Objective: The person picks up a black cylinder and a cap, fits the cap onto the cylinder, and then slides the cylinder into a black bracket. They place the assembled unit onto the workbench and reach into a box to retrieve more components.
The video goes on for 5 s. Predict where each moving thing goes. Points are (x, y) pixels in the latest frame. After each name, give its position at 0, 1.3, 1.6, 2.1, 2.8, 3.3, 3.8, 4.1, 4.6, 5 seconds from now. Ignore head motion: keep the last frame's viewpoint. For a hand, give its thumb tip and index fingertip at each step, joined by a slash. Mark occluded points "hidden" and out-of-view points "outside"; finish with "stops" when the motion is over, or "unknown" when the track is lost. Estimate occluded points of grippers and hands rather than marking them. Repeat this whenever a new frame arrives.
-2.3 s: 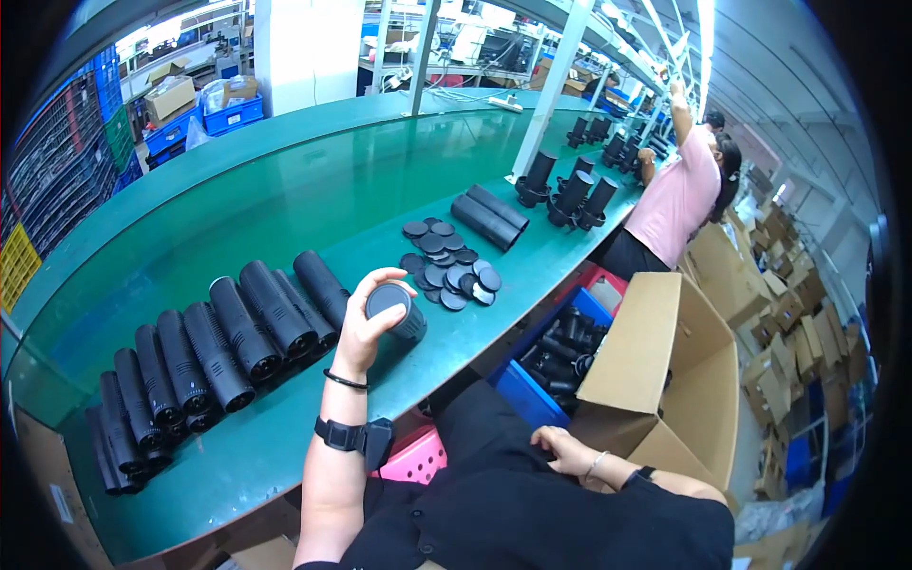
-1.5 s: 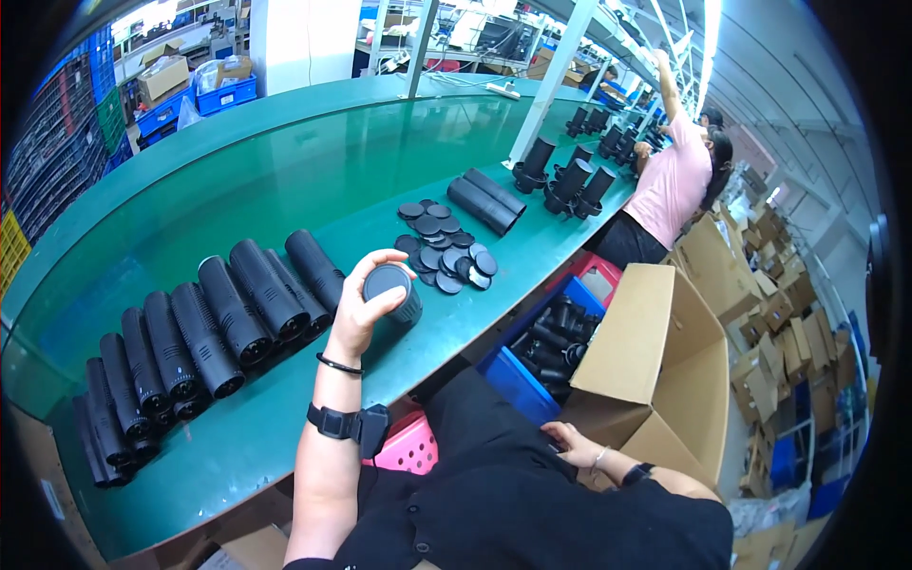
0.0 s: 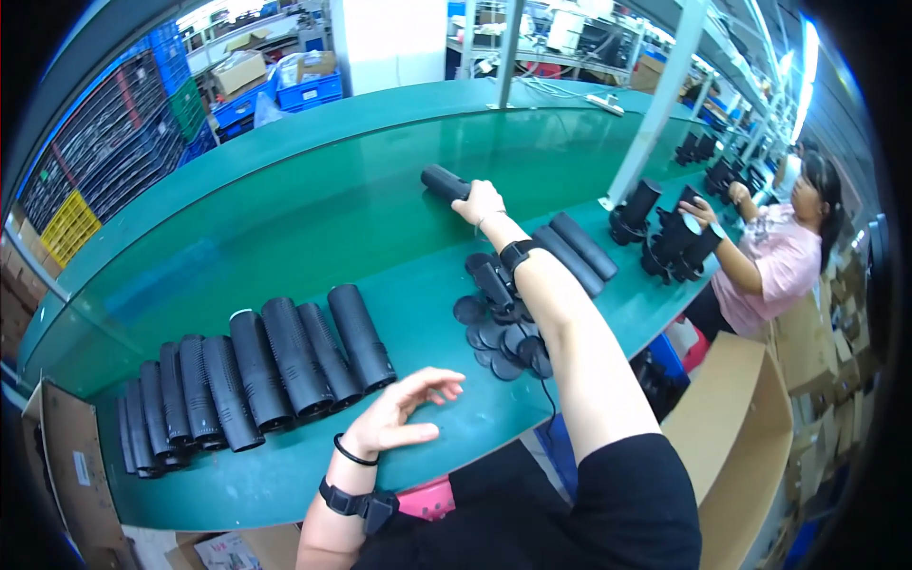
pair of black cylinders: (576, 254) (567, 254) (482, 198) (377, 203) (398, 209) stops
black cylinder: (296, 356) (296, 356) (296, 356) (296, 356) (304, 383) (379, 382) (409, 376) (409, 378) (438, 376) (439, 377)
round black cap: hidden hidden hidden hidden hidden hidden (465, 302) (477, 286) (457, 319) (471, 333)
left hand: (440, 436)/(460, 377) (463, 451)/(480, 399) (453, 447)/(472, 390) (430, 447)/(456, 405) (417, 542)/(431, 505) (401, 399)/(346, 333) (424, 393)/(395, 385) (427, 386)/(384, 325) (463, 392)/(443, 328) (469, 395)/(442, 329)
right hand: (453, 204)/(469, 191) (568, 292)/(581, 264) (491, 249)/(505, 213) (363, 230)/(395, 204) (319, 350)/(329, 341) (467, 304)/(462, 299) (462, 314)/(463, 290) (476, 271)/(474, 263) (466, 317)/(457, 297) (493, 353)/(451, 304)

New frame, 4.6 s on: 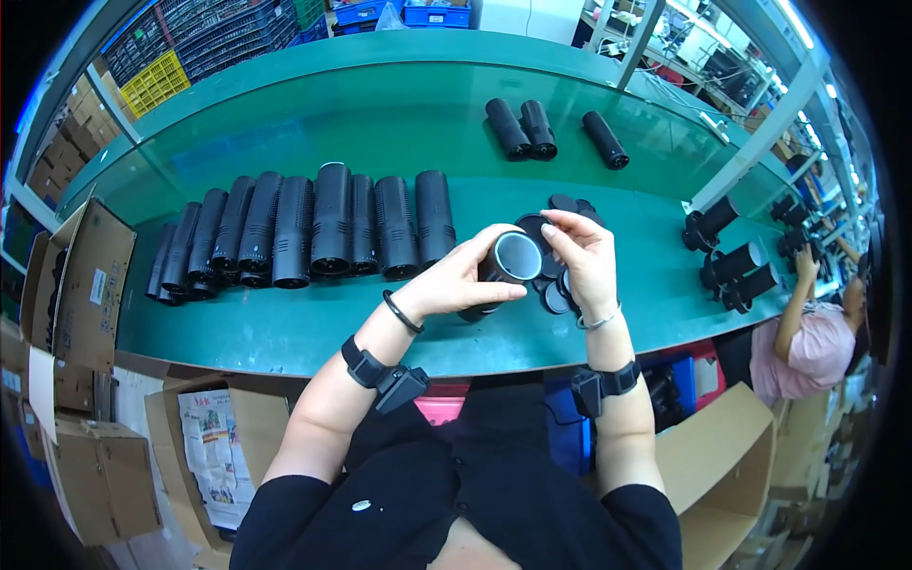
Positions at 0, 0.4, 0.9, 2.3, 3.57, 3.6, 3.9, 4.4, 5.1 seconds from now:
black cylinder: (502, 274) (504, 272) (527, 268) (524, 268) (493, 274) (493, 277) (480, 269) (499, 164) (508, 135)
round black cap: (536, 231) (548, 240) (548, 260) (547, 263) (501, 266) (501, 267) (481, 256) hidden hidden
left hand: (520, 294)/(523, 230) (525, 297)/(524, 227) (544, 297)/(545, 236) (555, 296)/(545, 245) (526, 283)/(518, 216) (527, 285)/(520, 218) (499, 266)/(496, 216) (436, 308)/(423, 249) (445, 329)/(449, 318)
right hand: (545, 231)/(543, 212) (563, 261)/(538, 213) (560, 290)/(547, 235) (561, 292)/(542, 245) (510, 260)/(495, 243) (510, 262)/(496, 245) (519, 260)/(505, 227) (515, 195)/(526, 160) (421, 208)/(448, 160)

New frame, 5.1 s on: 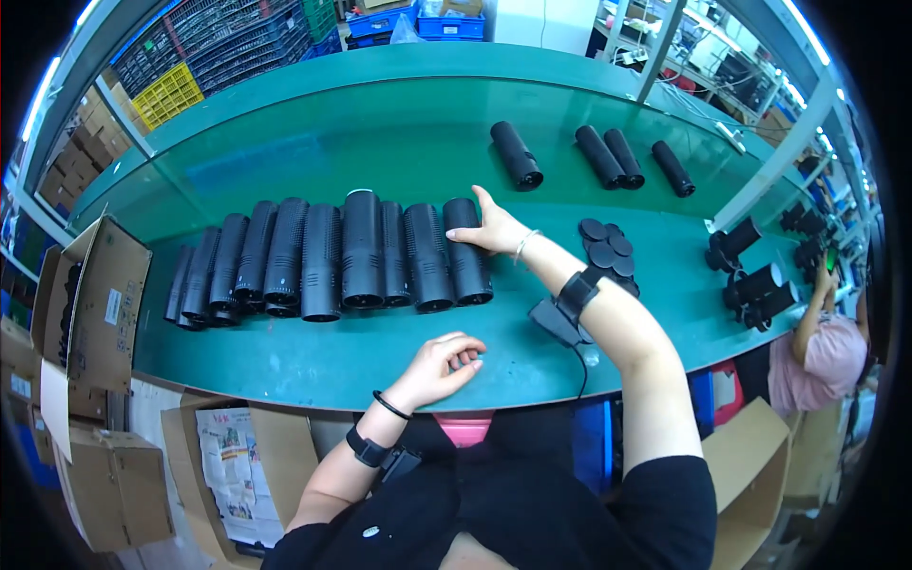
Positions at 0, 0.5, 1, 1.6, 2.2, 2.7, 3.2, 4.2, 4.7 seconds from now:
black cylinder: (467, 252) (503, 297) (545, 314) (489, 307) (505, 293) (515, 315) (512, 312) (516, 308) (550, 316)
left hand: (478, 363)/(483, 351) (514, 313)/(500, 285) (491, 303)/(482, 290) (502, 316)/(488, 294) (489, 303)/(483, 277) (453, 292)/(444, 279) (447, 290)/(438, 277) (480, 247)/(458, 208) (511, 256)/(484, 215)
right hand: (450, 236)/(476, 184) (499, 323)/(523, 223) (514, 311)/(508, 282) (520, 306)/(514, 287) (493, 300)/(484, 277) (459, 296)/(460, 281) (459, 293)/(459, 278) (609, 310)/(614, 308) (609, 310)/(625, 311)

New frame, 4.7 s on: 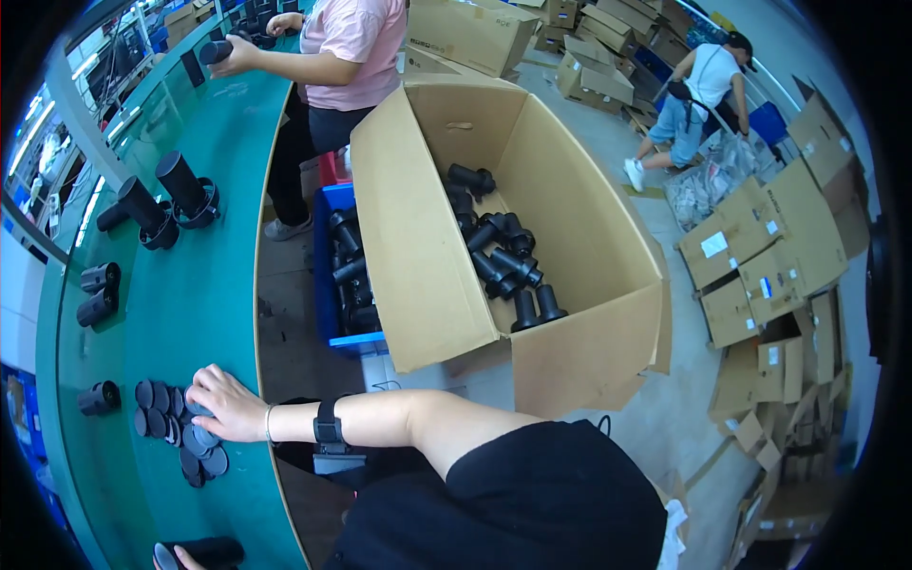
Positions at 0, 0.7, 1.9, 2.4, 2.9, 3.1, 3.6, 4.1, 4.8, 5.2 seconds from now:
black cylinder: (200, 554) (201, 559) (197, 564) outside (204, 566) (208, 566) (198, 563) outside (219, 567) outside
round black cap: hidden hidden hidden hidden hidden (160, 436) (160, 437) (166, 474) (183, 537) (172, 520)
left hand: (177, 543)/(159, 553) (179, 547)/(165, 562) (191, 554)/(167, 562) (199, 563)/(169, 563) (200, 563)/(167, 566) (199, 565)/(169, 566) (196, 552)/(166, 556) outside/(172, 559) outside/(188, 540) outside/(179, 551)
right hand: (202, 421)/(199, 403) (206, 425)/(195, 399) (214, 380)/(205, 360) (153, 409)/(143, 396) (179, 437)/(159, 432) (172, 447)/(148, 438) (149, 405)/(133, 419) (166, 460)/(144, 450) (175, 528)/(168, 534) (169, 514)/(151, 512)

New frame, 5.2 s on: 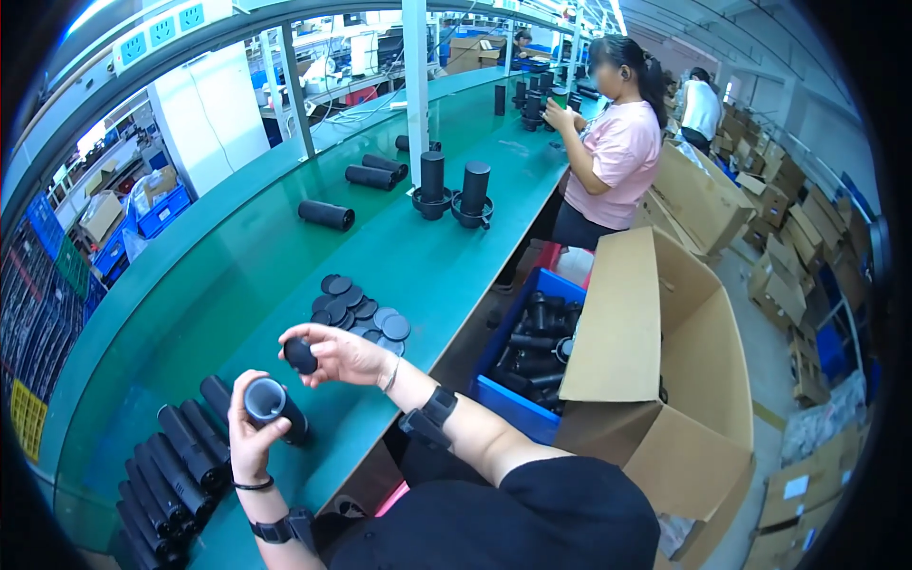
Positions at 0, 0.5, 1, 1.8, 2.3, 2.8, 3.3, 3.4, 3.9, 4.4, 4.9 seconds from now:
black cylinder: (278, 410) (265, 397) (263, 397) (259, 393) (283, 386) (286, 380) (282, 387) stops
round black cap: (299, 355) (309, 347) (313, 348) (317, 342) (280, 373) stops
left hand: (292, 423)/(266, 376) (276, 400)/(244, 364) (263, 397)/(229, 369) (265, 390)/(239, 362) (313, 390)/(271, 351) (314, 389)/(279, 348) (312, 379)/(286, 349) (309, 377)/(287, 348) (312, 379)/(289, 351) (314, 377)/(287, 350) (307, 381)/(285, 355)
right hand: (310, 348)/(283, 336) (326, 331)/(291, 323) (329, 332)/(297, 322) (330, 332)/(300, 319) (304, 382)/(260, 362) (314, 377)/(272, 357) (314, 375)/(272, 363) (312, 375)/(271, 364) (314, 371)/(274, 366) (310, 374)/(271, 366) (309, 382)/(271, 371)

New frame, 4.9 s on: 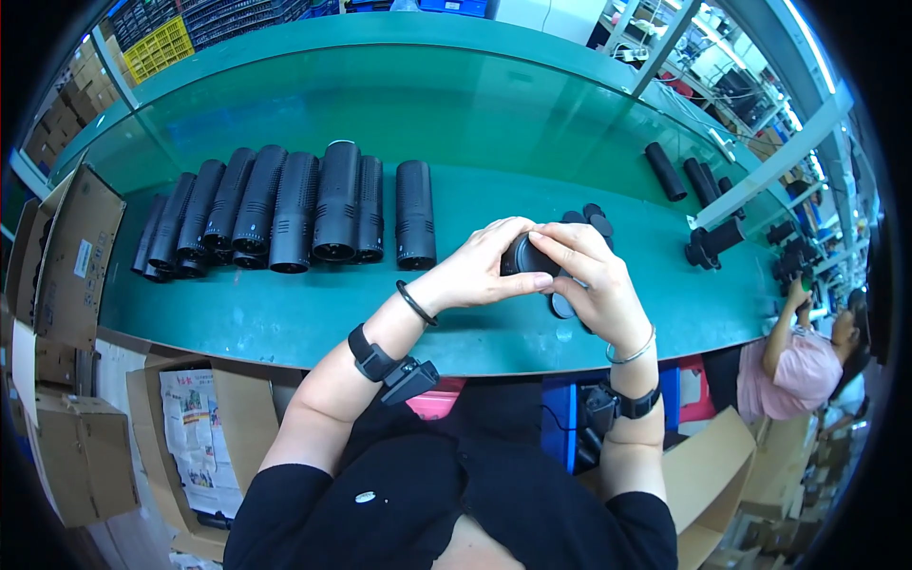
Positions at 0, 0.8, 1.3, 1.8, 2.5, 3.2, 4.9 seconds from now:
black cylinder: (516, 256) (536, 260) (541, 253) (528, 258) (522, 255) (536, 260) (609, 156)
round black cap: (539, 255) (522, 258) (518, 251) (550, 259) (557, 256) (510, 256) hidden
left hand: (550, 285)/(541, 235) (539, 277)/(537, 214) (534, 274)/(523, 196) (556, 296)/(550, 233) (569, 287)/(552, 234) (532, 274)/(529, 223) (451, 218)/(441, 178)
right hand: (548, 286)/(536, 242) (534, 259)/(521, 227) (528, 245)/(511, 225) (558, 294)/(543, 232) (565, 283)/(556, 233) (529, 271)/(520, 234) (610, 169)/(627, 159)

